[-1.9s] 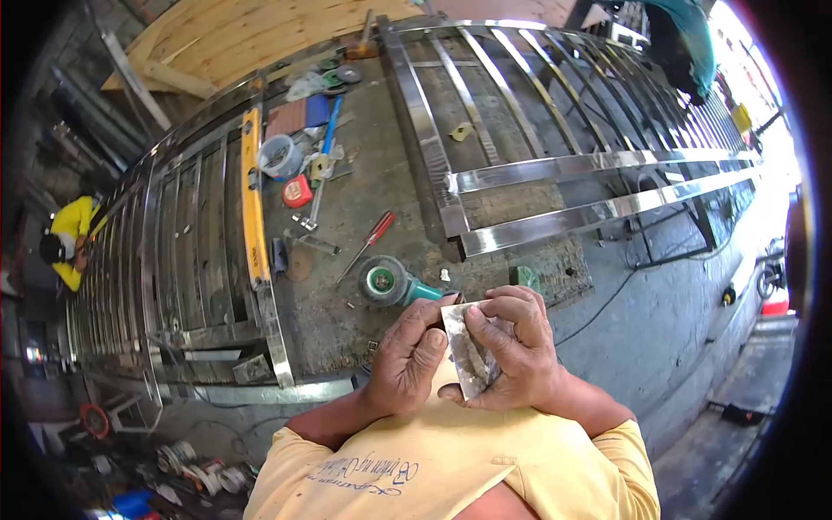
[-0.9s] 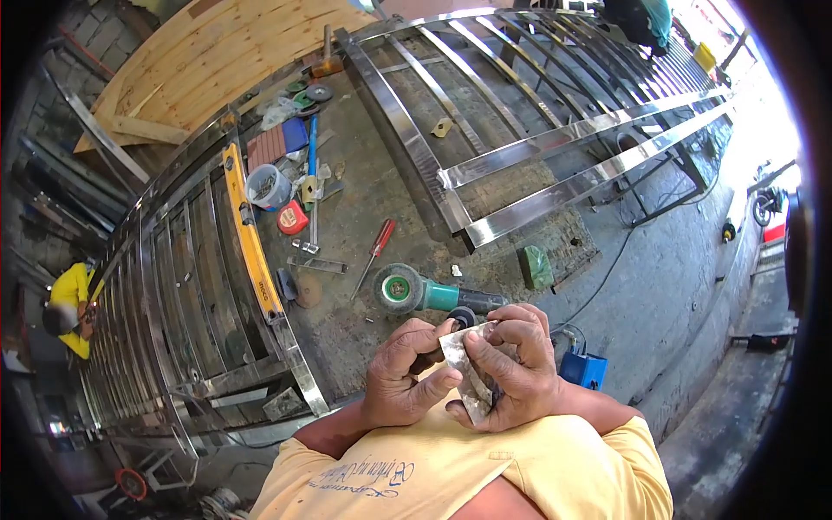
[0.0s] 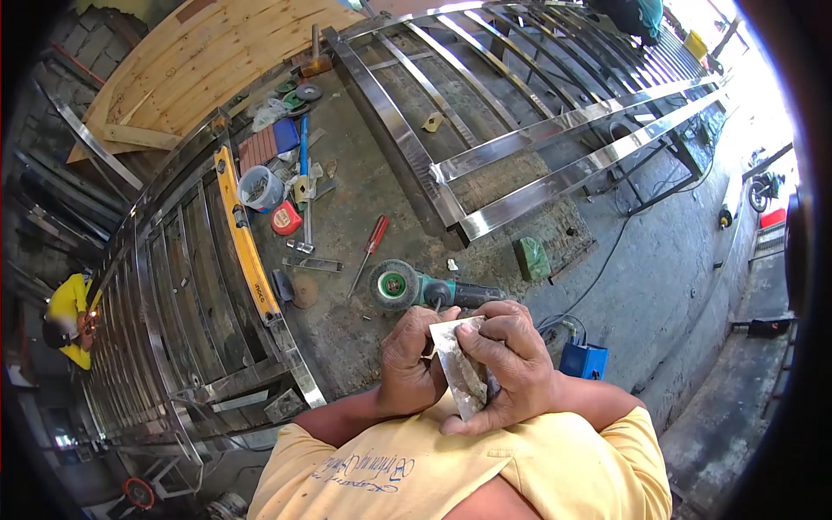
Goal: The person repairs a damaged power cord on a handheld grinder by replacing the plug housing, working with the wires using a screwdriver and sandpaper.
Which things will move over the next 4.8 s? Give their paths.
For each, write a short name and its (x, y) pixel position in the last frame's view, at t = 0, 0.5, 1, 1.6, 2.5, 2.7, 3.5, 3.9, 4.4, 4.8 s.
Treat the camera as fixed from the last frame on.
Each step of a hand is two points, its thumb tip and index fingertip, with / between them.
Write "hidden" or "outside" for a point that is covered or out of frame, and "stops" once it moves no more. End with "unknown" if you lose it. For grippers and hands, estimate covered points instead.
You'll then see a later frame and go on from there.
flat stained metal plate: (462, 365) (462, 370) (468, 366) (453, 367) (451, 367) (476, 333) (479, 291) (479, 280) (453, 308) (450, 312)
black power cord with plug housing: (439, 312) (456, 301) (461, 316) (462, 308) (461, 305) (439, 304) (358, 300) (393, 354) hidden hidden
left hand: (465, 342)/(453, 322) (460, 348)/(457, 323) (450, 353)/(451, 346) (457, 336)/(444, 312) (437, 320)/(449, 316) (449, 355)/(453, 348) (360, 304)/(360, 294) (368, 291)/(368, 283) (423, 282)/(418, 279) (444, 294)/(430, 278)
right hand: (446, 431)/(463, 335) (446, 436)/(465, 342) (456, 406)/(490, 319) (442, 435)/(461, 335) (434, 434)/(459, 337) (443, 394)/(491, 308) (470, 327)/(457, 313) (495, 306)/(495, 295) (462, 337)/(460, 299) (458, 334)/(457, 293)

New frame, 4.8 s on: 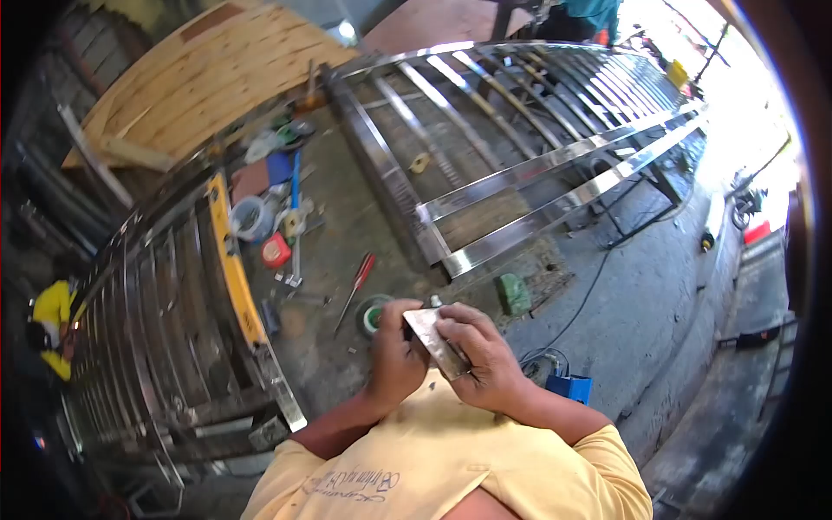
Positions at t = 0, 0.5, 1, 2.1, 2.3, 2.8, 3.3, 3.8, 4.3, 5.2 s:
flat stained metal plate: (435, 341) (425, 353) (432, 356) (422, 340) (421, 338) (423, 332) (447, 297) (415, 333) (498, 299) (589, 283)
black power cord with plug housing: hidden hidden (419, 321) (416, 303) (418, 304) (422, 307) (426, 310) hidden hidden (547, 338)
left hand: (430, 325)/(416, 311) (435, 354)/(412, 319) (410, 375)/(410, 330) (407, 361)/(399, 311) (406, 359)/(397, 312) (408, 347)/(401, 311) (393, 310)/(403, 292) (430, 326)/(398, 297) (485, 305)/(490, 287) (568, 265)/(564, 264)
right hand: (442, 362)/(441, 324) (413, 387)/(437, 337) (433, 373)/(446, 344) (431, 353)/(439, 332) (429, 351)/(436, 330) (433, 341)/(441, 322) (447, 317)/(464, 280) (406, 361)/(426, 307) (492, 306)/(502, 295) (589, 300)/(592, 291)

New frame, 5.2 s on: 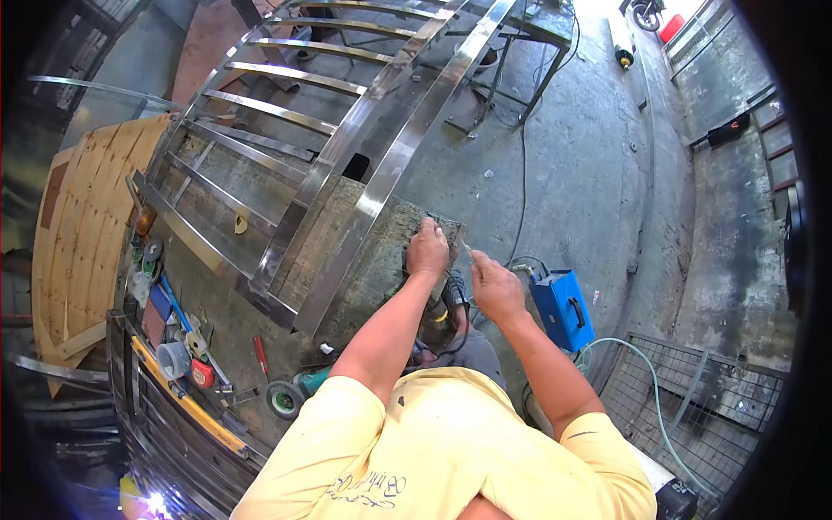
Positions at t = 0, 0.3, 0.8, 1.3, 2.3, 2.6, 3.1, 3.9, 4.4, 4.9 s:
flat stained metal plate: (467, 248) (446, 231) (467, 242) (464, 232) (454, 234) (454, 234) (500, 218) (461, 244) (454, 240) (451, 237)
black power cord with plug housing: (455, 325) (436, 306) (444, 306) (453, 300) (450, 306) (449, 307) (443, 305) (452, 305) (447, 306) (442, 306)
left hand: (439, 228)/(434, 229) (441, 229)/(438, 234) (463, 238)/(457, 241) (460, 237)/(456, 240) (443, 260)/(439, 260) (445, 261)/(441, 259) (456, 267)/(450, 264) (450, 259)/(449, 257) (451, 263)/(447, 260) (449, 265)/(446, 263)
right hand: (477, 269)/(476, 255) (459, 244)/(458, 238) (474, 255)/(475, 239) (471, 249)/(473, 235) (457, 249)/(464, 238) (458, 249)/(465, 237) (502, 235)/(503, 233) (465, 263)/(470, 246) (459, 255)/(466, 241) (456, 251)/(462, 238)

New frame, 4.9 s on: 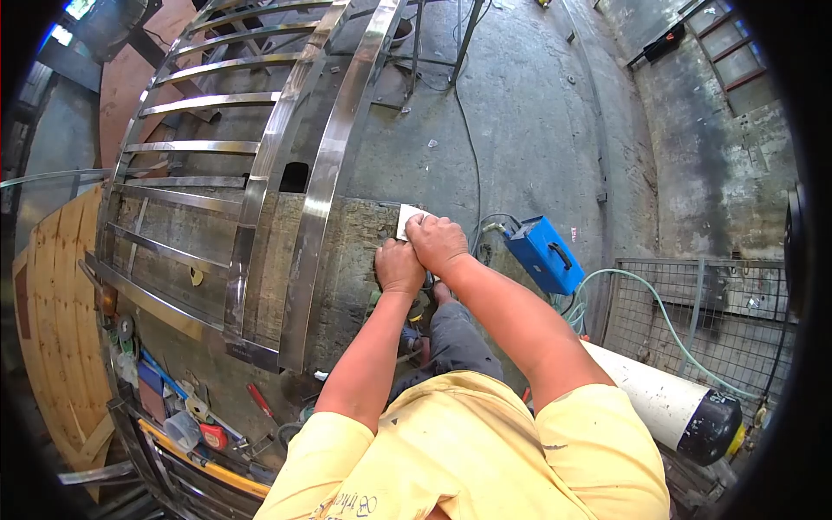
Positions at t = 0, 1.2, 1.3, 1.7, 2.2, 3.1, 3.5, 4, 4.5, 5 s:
flat stained metal plate: (411, 222) (411, 222) (410, 217) (447, 253) (355, 366) (303, 447) (318, 490) (325, 489) (327, 497) (331, 490)
black power cord with plug housing: (424, 296) (434, 299) (438, 298) (414, 295) (253, 383) (306, 504) outside outside stops
left hand: (418, 252)/(414, 251) (415, 253)/(412, 253) (417, 249)/(414, 245) (391, 278)/(388, 261) (270, 398)/(266, 390) (302, 515)/(309, 511) outside outside outside outside
right hand: (420, 235)/(422, 219) (418, 232)/(420, 227) (419, 228)/(423, 226) (448, 258)/(445, 250) (354, 363)/(349, 357) (296, 452)/(302, 440) (314, 493)/(314, 485) (326, 495)/(325, 485) (326, 502)/(324, 491) (330, 496)/(328, 485)

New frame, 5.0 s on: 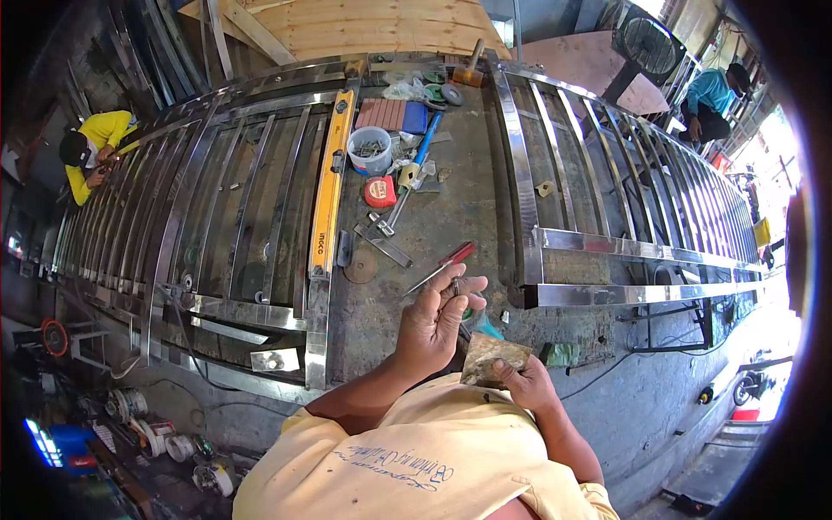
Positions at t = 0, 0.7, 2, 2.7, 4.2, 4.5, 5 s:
flat stained metal plate: (494, 361) (493, 362) (629, 395) (603, 373) (608, 359) (629, 385) (619, 320)
black power cord with plug housing: (459, 305) (470, 318) (566, 384) (570, 380) (573, 378) (575, 379) (585, 390)
left hand: (462, 303)/(461, 269) (469, 311)/(479, 301) (603, 346)/(598, 345) (595, 360)/(587, 368) (602, 367)/(600, 371) (602, 365)/(599, 368) (605, 376)/(603, 379)
right hand: (497, 363)/(487, 356) (495, 363)/(486, 357) (619, 401)/(617, 395) (595, 386)/(600, 382) (602, 368)/(599, 370) (623, 386)/(622, 385) (621, 319)/(618, 310)

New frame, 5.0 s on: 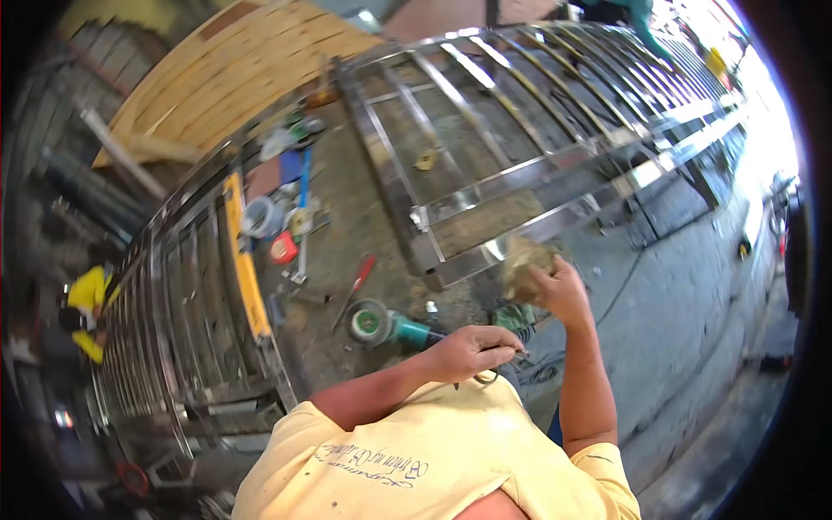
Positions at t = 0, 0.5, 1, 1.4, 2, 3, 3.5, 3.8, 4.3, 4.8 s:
flat stained metal plate: (526, 269) (398, 298) (277, 318) (277, 318) (277, 318) (300, 307) (305, 283) (402, 240) (600, 351) (587, 318)
black power cord with plug housing: (491, 372) (347, 386) (359, 402) (332, 401) (341, 396) (318, 395) (333, 366) (371, 366) (529, 348) (550, 341)
left hand: (511, 350)/(518, 350) (334, 362)/(334, 363) (314, 453)/(302, 446) (324, 395)/(312, 379) (331, 396)/(327, 399) (294, 363)/(307, 353) (335, 373)/(341, 357) (368, 365)/(377, 356) (552, 321)/(549, 316) (558, 322)/(555, 317)
right hand: (528, 267)/(526, 256) (346, 377)/(341, 376) (377, 447)/(374, 439) (358, 395)/(362, 396) (351, 404)/(354, 395) (309, 308)/(320, 297) (303, 300)/(315, 282) (428, 262)/(401, 237) (598, 350)/(596, 342) (579, 331)/(583, 321)

